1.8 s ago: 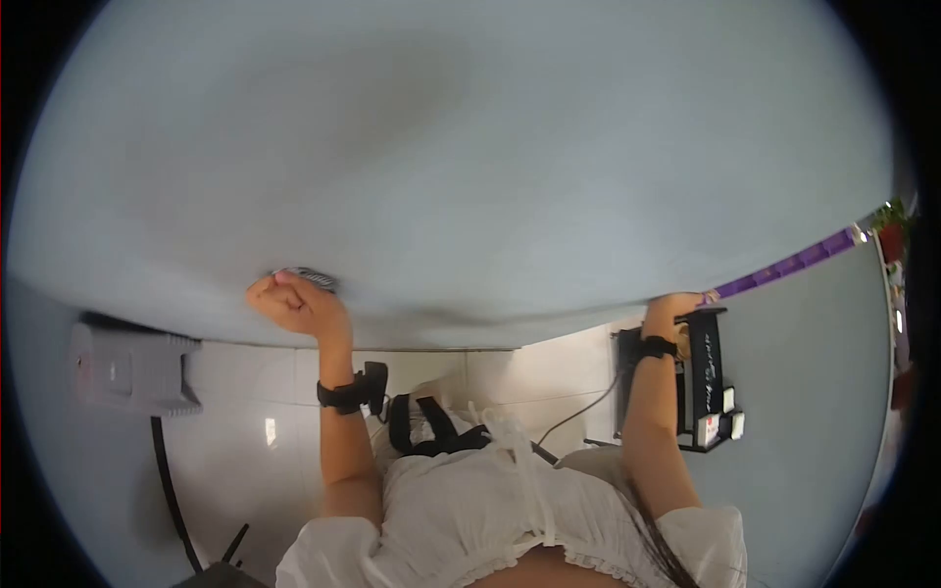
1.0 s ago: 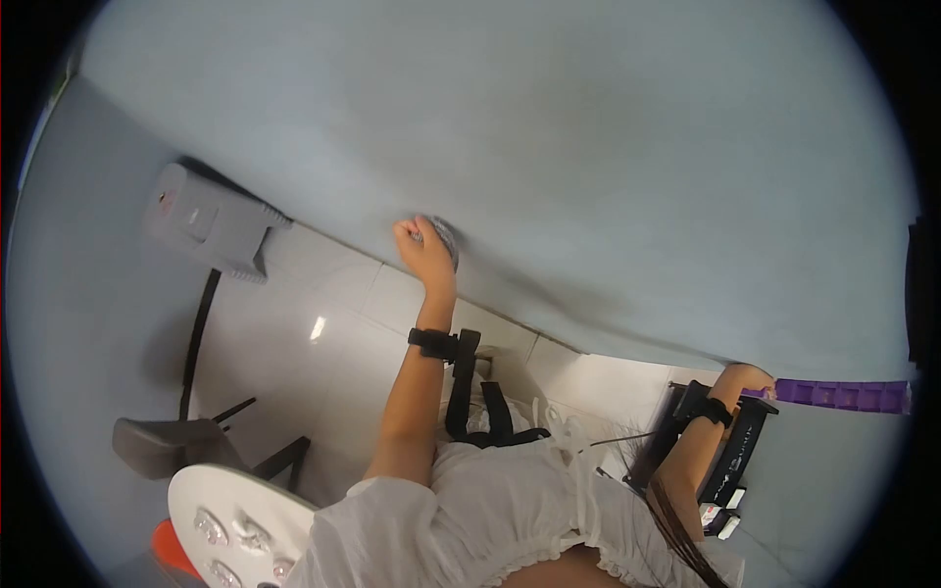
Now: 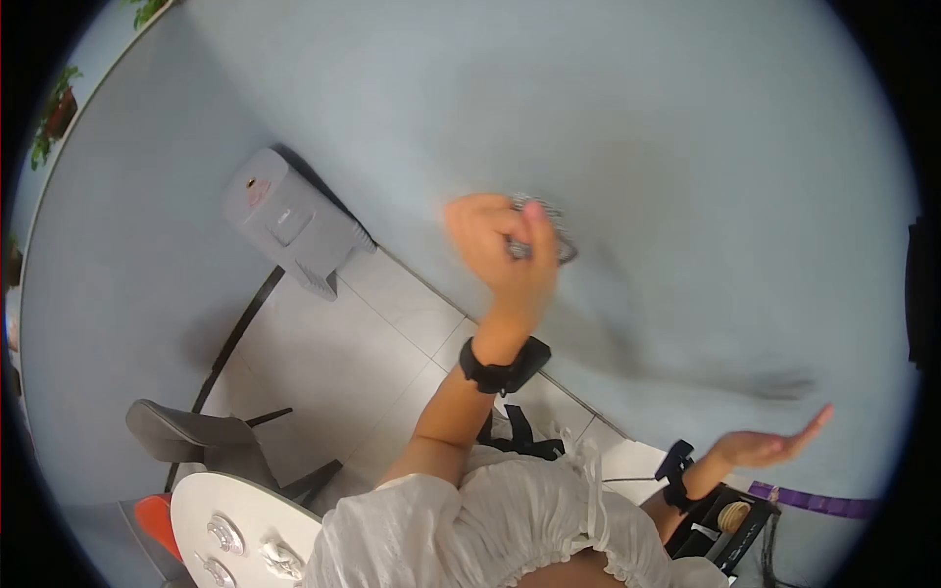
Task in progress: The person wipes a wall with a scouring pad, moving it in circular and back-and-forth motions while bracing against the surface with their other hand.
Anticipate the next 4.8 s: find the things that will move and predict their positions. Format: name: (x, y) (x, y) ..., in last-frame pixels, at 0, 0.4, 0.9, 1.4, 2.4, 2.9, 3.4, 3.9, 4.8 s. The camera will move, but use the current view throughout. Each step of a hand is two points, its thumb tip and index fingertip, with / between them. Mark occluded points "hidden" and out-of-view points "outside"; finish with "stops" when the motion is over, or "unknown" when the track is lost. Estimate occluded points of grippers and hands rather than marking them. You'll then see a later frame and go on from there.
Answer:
gray mesh scouring pad: (535, 226) (597, 293) (582, 280) (593, 252) (498, 205) (470, 193) (466, 175) (416, 162) (382, 158)
left hand: (527, 202)/(522, 229) (609, 289)/(596, 311) (608, 302)/(595, 320) (578, 225)/(575, 253) (487, 187)/(483, 210) (454, 171)/(447, 198) (455, 165)/(454, 181) (403, 146)/(401, 163) (372, 145)/(370, 153)
right hand: (786, 441)/(827, 421) (706, 394)/(758, 372) (711, 392)/(754, 376) (743, 399)/(781, 372) (687, 330)/(711, 294) (657, 321)/(708, 291) (643, 322)/(697, 289) (640, 321)/(693, 283) (641, 307)/(687, 271)

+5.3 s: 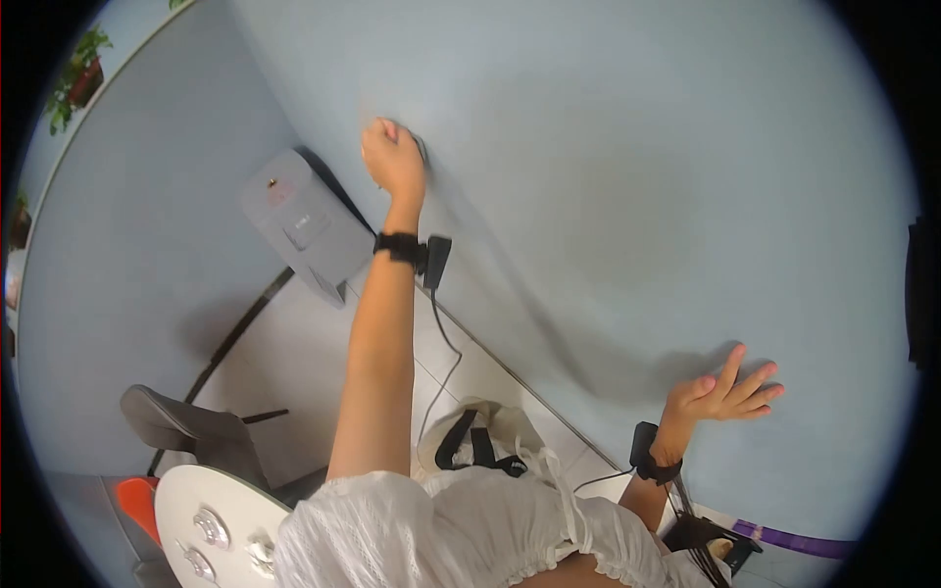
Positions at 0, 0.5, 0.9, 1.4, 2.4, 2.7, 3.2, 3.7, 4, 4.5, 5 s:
gray mesh scouring pad: (415, 151) (468, 163) (347, 46) (368, 57) (375, 72) (385, 89) (378, 69) (389, 71) (368, 31) (387, 70) (417, 152)
left hand: (404, 133)/(402, 136) (467, 148)/(462, 164) (362, 39)/(355, 46) (369, 56)/(359, 63) (391, 67)/(384, 67) (403, 85)/(399, 86) (396, 69)/(390, 71) (396, 62)/(391, 65) (366, 26)/(362, 29) (401, 63)/(395, 75) (427, 144)/(414, 162)
right hand: (715, 379)/(748, 343) (715, 374)/(769, 370) (694, 308)/(755, 339) unknown

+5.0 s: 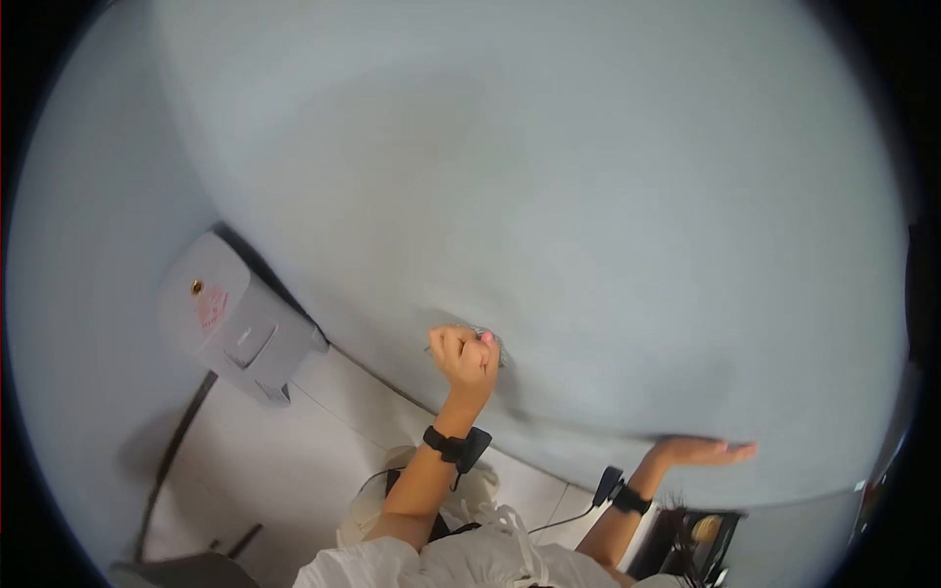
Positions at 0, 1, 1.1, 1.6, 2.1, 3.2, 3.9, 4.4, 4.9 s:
gray mesh scouring pad: (476, 340) (371, 301) (369, 302) (362, 281) (394, 280) (326, 258) (229, 192) (245, 202) (238, 189)
left hand: (484, 329)/(479, 355) (357, 285)/(367, 301) (351, 290)/(364, 304) (351, 268)/(361, 291) (397, 273)/(402, 295) (333, 248)/(326, 265) (224, 179)/(223, 196) (235, 189)/(241, 203) (231, 180)/(236, 192)
right hand: (728, 442)/(752, 446) (713, 425)/(744, 430) (708, 417)/(740, 421) (713, 417)/(742, 422) (719, 427)/(745, 427) (681, 444)/(718, 443) (423, 288)/(527, 275) (383, 269)/(495, 272) (401, 257)/(508, 269)

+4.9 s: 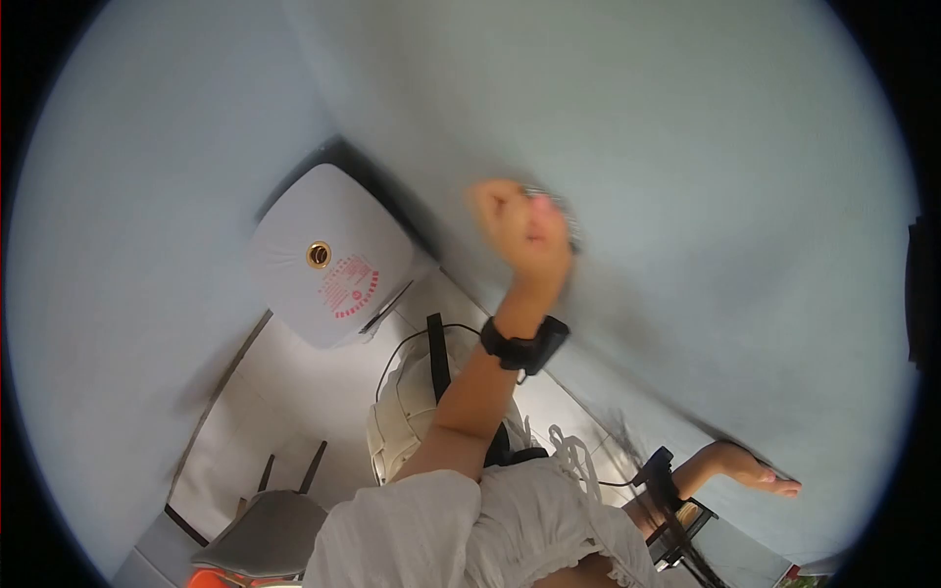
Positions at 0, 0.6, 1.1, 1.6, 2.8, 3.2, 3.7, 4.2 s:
gray mesh scouring pad: (550, 212) (502, 230) (499, 239) (500, 219) (446, 136) (485, 65) (457, 158) (464, 141)
left hand: (534, 186)/(525, 201) (485, 204)/(493, 215) (481, 212)/(489, 228) (480, 182)/(490, 207) (428, 116)/(446, 141) (441, 5)/(445, 52) (448, 140)/(456, 165) (456, 115)/(459, 144)

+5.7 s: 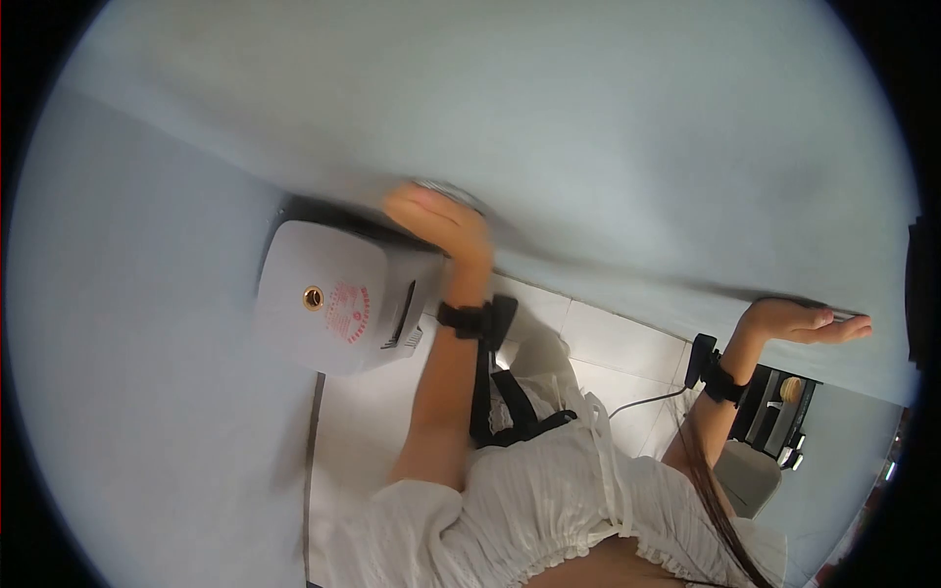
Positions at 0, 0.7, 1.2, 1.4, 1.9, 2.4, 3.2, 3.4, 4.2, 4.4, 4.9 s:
gray mesh scouring pad: (447, 196) (416, 188) (452, 182) (472, 223) (464, 222) (496, 228) (533, 154) (553, 225) (825, 300) (858, 356) (792, 369)
left hand: (421, 189)/(429, 198) (397, 182)/(408, 187) (428, 183)/(438, 189) (453, 210)/(457, 216) (449, 209)/(450, 218) (514, 214)/(501, 226) (572, 141)/(536, 170) (601, 236)/(578, 254) (848, 289)/(807, 318) (873, 349)/(849, 366) (783, 383)/(780, 389)

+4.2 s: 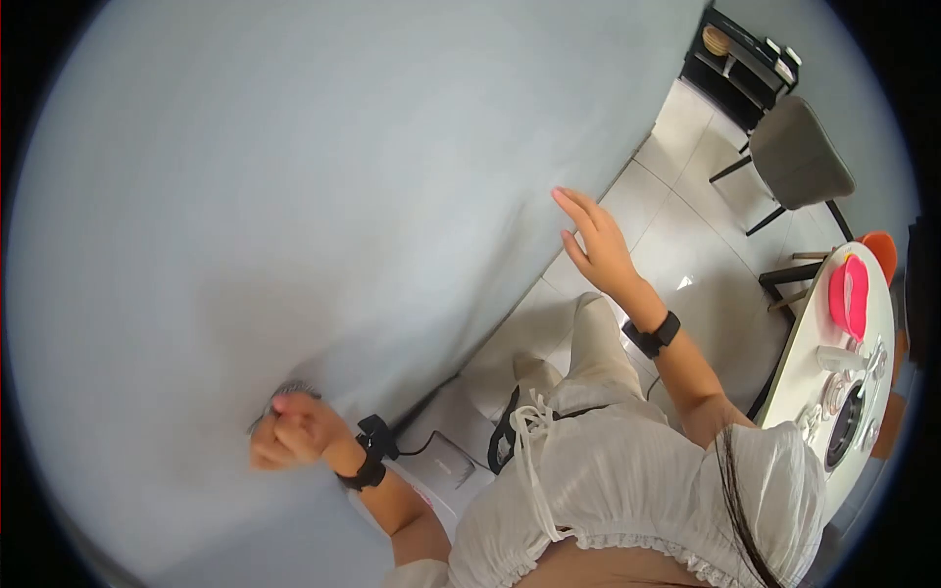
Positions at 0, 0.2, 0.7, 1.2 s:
gray mesh scouring pad: (287, 398) (379, 256) (551, 192) (648, 151)
left hand: (264, 395)/(299, 420) (352, 237)/(383, 292) (586, 188)/(581, 209) (695, 199)/(651, 170)
right hand: (571, 232)/(557, 197) (633, 212)/(629, 181) (657, 162)/(634, 158) (665, 120)/(608, 111)

